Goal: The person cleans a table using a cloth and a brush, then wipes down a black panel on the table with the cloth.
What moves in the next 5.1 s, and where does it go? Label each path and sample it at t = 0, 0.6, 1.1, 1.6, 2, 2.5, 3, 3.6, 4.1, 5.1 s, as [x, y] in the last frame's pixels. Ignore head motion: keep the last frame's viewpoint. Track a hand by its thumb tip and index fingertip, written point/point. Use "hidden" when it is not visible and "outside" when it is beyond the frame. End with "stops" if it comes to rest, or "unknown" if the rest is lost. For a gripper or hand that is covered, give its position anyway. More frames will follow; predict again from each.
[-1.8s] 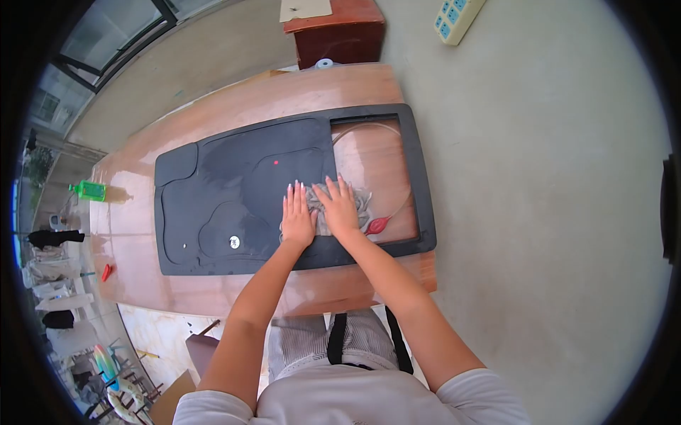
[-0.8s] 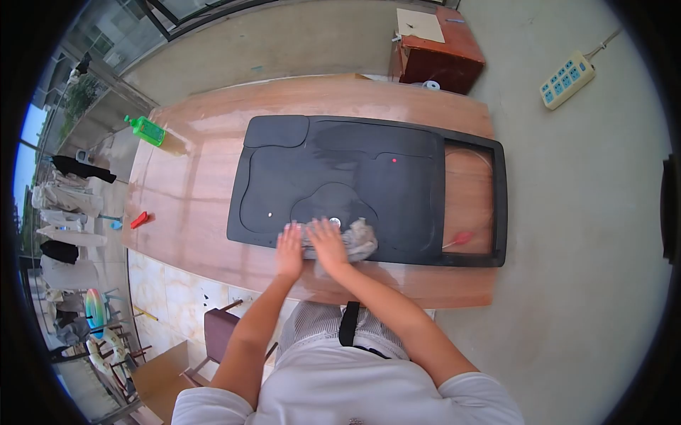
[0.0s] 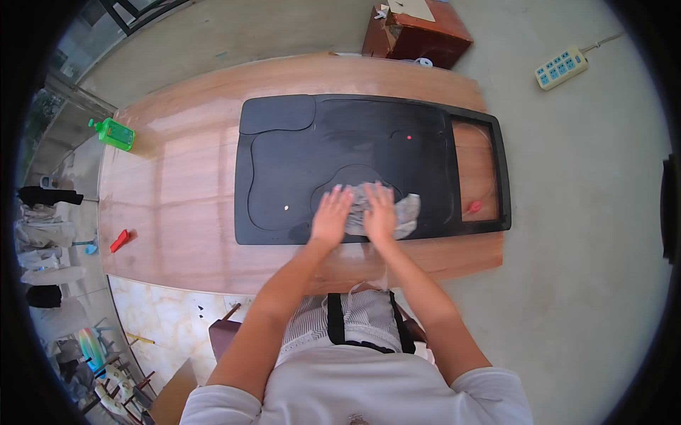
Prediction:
grey cloth: [375, 210] [304, 220] [288, 151] [299, 200] [322, 159] [330, 173] [358, 160] [373, 202] [315, 224] [267, 148]
left hand: [340, 214]/[348, 193] [280, 237]/[272, 215] [276, 164]/[266, 148] [286, 218]/[279, 191] [316, 160]/[309, 135] [322, 187]/[321, 164] [357, 165]/[346, 143] [370, 218]/[364, 191] [299, 241]/[296, 229] [250, 147]/[242, 129]
right hand: [370, 212]/[366, 186] [293, 243]/[287, 216] [276, 154]/[274, 133] [298, 209]/[292, 187] [325, 160]/[325, 136] [341, 176]/[333, 152] [365, 154]/[358, 131] [389, 211]/[379, 193] [320, 233]/[304, 218] [250, 142]/[253, 124]

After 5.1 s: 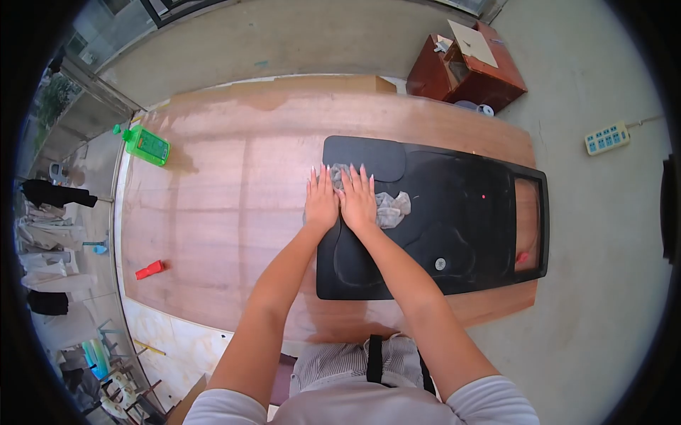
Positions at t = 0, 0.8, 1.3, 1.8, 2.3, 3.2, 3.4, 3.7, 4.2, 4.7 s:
grey cloth: [359, 200] [362, 178] [363, 169] [368, 152] [383, 182] [403, 188] [412, 184] [416, 172] [424, 172] [482, 173]
left hand: [336, 195]/[327, 172] [341, 175]/[333, 153] [337, 173]/[339, 159] [349, 142]/[346, 129] [371, 186]/[367, 169] [388, 188]/[386, 167] [403, 179]/[398, 162] [532, 211]/[525, 205] [588, 285]/[598, 285] [589, 294]/[596, 290]
right hand: [340, 191]/[344, 171] [351, 170]/[348, 151] [356, 171]/[351, 158] [363, 141]/[359, 126] [387, 180]/[381, 162] [402, 184]/[403, 165] [418, 171]/[414, 154] [437, 165]/[432, 145] [449, 169]/[442, 151] [505, 173]/[506, 160]

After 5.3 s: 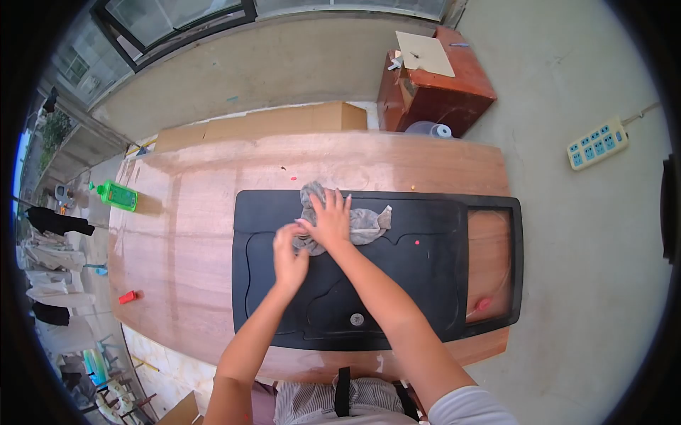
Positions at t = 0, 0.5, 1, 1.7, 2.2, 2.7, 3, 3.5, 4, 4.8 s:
grey cloth: [340, 221] [400, 220] [277, 301] [392, 347] [264, 361] [251, 334] [283, 296] [217, 281] [259, 356] [382, 280]
left hand: [302, 248]/[304, 232] [294, 280]/[297, 258] [303, 374]/[308, 368] [256, 364]/[259, 359] [277, 385]/[263, 350] [276, 357]/[277, 326] [254, 327]/[233, 297] [243, 332]/[235, 306] [242, 360]/[240, 330] [345, 357]/[338, 322]
right hand: [309, 217]/[313, 195] [400, 211]/[411, 198] [254, 324]/[247, 303] [372, 340]/[390, 332] [268, 368]/[269, 360] [252, 366]/[258, 357] [278, 324]/[306, 298] [235, 299]/[219, 282] [269, 363]/[279, 336] [376, 290]/[376, 269]

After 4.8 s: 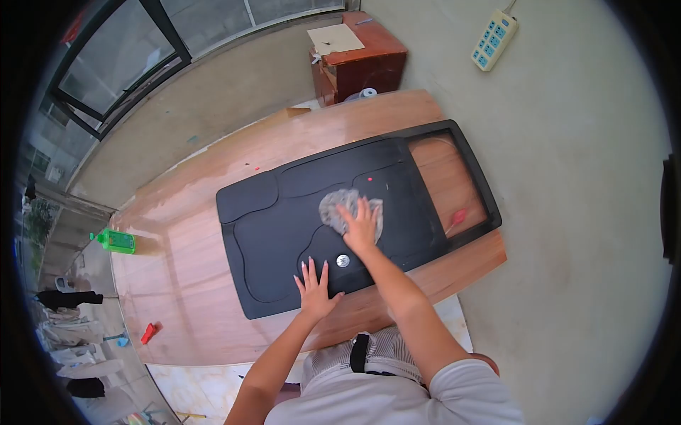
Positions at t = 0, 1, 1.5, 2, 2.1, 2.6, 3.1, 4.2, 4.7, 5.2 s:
grey cloth: [349, 215] [377, 183] [370, 187] [368, 187] [376, 202] [387, 223] [373, 209] [370, 211] stops
left hand: [343, 296]/[324, 263] [398, 260]/[367, 223] [397, 260]/[368, 223] [363, 264]/[345, 244] [368, 255]/[352, 235] [389, 226]/[376, 220] [378, 205]/[370, 194] [379, 210]/[372, 197] [372, 183]/[366, 175] [371, 192]/[371, 180]
right hand: [348, 227]/[339, 206] [377, 206]/[364, 185] [372, 208]/[358, 187] [371, 207]/[355, 186] [378, 225]/[363, 203] [398, 212]/[405, 225] [369, 178]/[375, 188] [371, 182]/[375, 194] stops

